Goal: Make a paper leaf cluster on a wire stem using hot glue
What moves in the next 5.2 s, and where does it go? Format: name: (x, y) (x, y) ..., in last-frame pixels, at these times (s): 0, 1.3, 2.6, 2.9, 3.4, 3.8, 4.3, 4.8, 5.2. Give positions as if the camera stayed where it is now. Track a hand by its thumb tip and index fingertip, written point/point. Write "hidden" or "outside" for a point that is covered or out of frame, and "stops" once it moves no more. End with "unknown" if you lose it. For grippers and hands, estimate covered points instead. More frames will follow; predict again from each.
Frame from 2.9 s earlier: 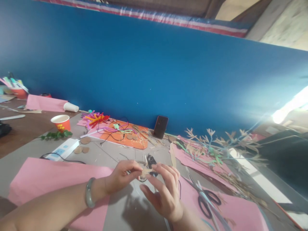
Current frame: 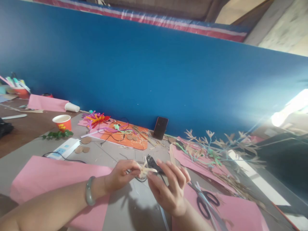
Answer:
tan paper leaf cluster: (145, 170) (145, 170) (145, 173) (144, 173) (145, 180) (146, 180) (145, 178) (144, 177) (138, 160)
left hand: (140, 171)/(141, 176) (140, 171)/(141, 175) (141, 174)/(143, 177) (140, 173)/(142, 178) (140, 178)/(143, 180) (139, 179)/(143, 179) (138, 179)/(140, 178) (138, 178)/(140, 178) (136, 163)/(135, 163)
right hand: (153, 174)/(150, 175) (154, 172)/(153, 170) (148, 183)/(145, 182) (155, 191)/(158, 185) (163, 163)/(158, 164) (156, 158)/(155, 158) (162, 159)/(156, 163) (159, 155)/(156, 167) (155, 158)/(157, 163)

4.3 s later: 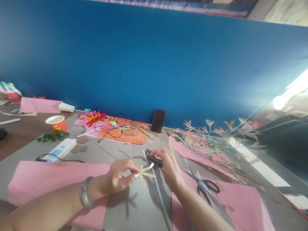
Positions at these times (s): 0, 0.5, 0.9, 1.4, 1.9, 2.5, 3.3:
tan paper leaf cluster: (142, 172) (142, 172) (136, 155) (132, 142) (132, 145) (148, 190) (153, 195)
left hand: (136, 174)/(137, 172) (136, 173)/(137, 173) (133, 159)/(132, 158) (130, 148)/(129, 148) (131, 150)/(129, 149) (139, 185)/(143, 182) (143, 185)/(143, 186)
right hand: (159, 152)/(154, 157) (155, 148)/(153, 161) (152, 152)/(154, 156) (168, 143)/(164, 156) (158, 148)/(158, 154) (157, 148)/(161, 138) (155, 144)/(149, 137)

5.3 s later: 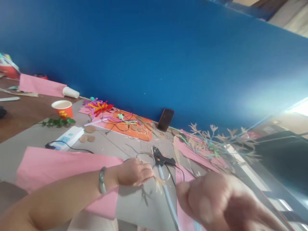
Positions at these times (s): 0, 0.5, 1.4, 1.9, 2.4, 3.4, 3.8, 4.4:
tan paper leaf cluster: (158, 182) (159, 182) (161, 183) (162, 184) (162, 183) (162, 183) (160, 180) (157, 172)
left hand: (150, 177)/(149, 176) (150, 178)/(149, 176) (150, 175)/(148, 177) (150, 176)/(151, 177) (151, 177)/(151, 176) (151, 175)/(149, 176) (152, 175)/(150, 175) (150, 171)/(153, 170)

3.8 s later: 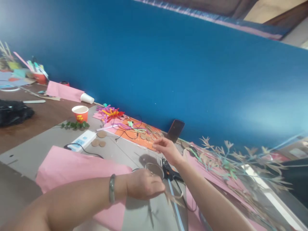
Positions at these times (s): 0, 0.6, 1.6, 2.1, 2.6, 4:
tan paper leaf cluster: (170, 197) (168, 188) (166, 183) (168, 184) (166, 180) (164, 180)
left hand: (162, 191)/(160, 190) (160, 186)/(163, 185) (164, 184)/(161, 186) (166, 188)/(164, 187) (165, 183)/(162, 183) (161, 177)/(159, 180)
right hand: (152, 145)/(154, 144) (156, 175)/(158, 177) (166, 172)/(167, 175) (168, 177)/(165, 177) (172, 169)/(171, 173) (170, 176)/(169, 180)

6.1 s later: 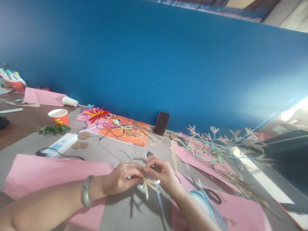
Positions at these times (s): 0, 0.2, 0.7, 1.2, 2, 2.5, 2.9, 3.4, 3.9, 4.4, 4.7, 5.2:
tan paper leaf cluster: (147, 183) (147, 183) (147, 181) (146, 181) (139, 160) (138, 152) (139, 151) (139, 154) stops
black hot glue gun: (150, 156) (150, 156) (150, 156) (150, 156) (154, 162) (176, 146) (165, 164) (158, 165) stops
left hand: (142, 181)/(145, 182) (142, 181)/(145, 181) (142, 182)/(145, 181) (142, 180)/(145, 180) (135, 160)/(136, 160) (135, 155)/(135, 154) (133, 153)/(135, 153) (134, 156)/(136, 155) stops
right hand: (143, 168)/(146, 172) (143, 168)/(146, 172) (145, 172)/(145, 169) (147, 166)/(146, 168) (167, 169)/(161, 161) (168, 149)/(167, 154) (161, 171)/(161, 177) (154, 172)/(157, 178) (154, 169)/(160, 182) (154, 170)/(164, 187) (154, 169)/(164, 186) (155, 170)/(162, 184)

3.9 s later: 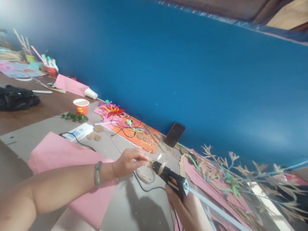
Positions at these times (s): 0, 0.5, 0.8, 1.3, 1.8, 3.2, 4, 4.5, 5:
tan paper leaf cluster: (152, 162) (151, 163) (152, 162) (151, 163) (152, 162) (152, 164) (156, 188) (156, 184) (157, 183)
black hot glue gun: (172, 179) (172, 179) (173, 179) (173, 178) (172, 179) (171, 166) stops
left hand: (147, 162)/(148, 162) (147, 163)/(148, 162) (147, 163)/(148, 162) (147, 163)/(148, 163) (146, 163)/(149, 162) (147, 164)/(147, 166) (152, 188)/(153, 189) (154, 185)/(153, 187) (151, 181)/(151, 185)
right hand: (167, 182)/(170, 198) (167, 184)/(174, 205) (167, 183)/(175, 204) (168, 184)/(172, 202) (167, 183)/(165, 187) (175, 174)/(175, 170) (154, 180)/(153, 180) (176, 174)/(175, 177) (166, 186)/(163, 187)

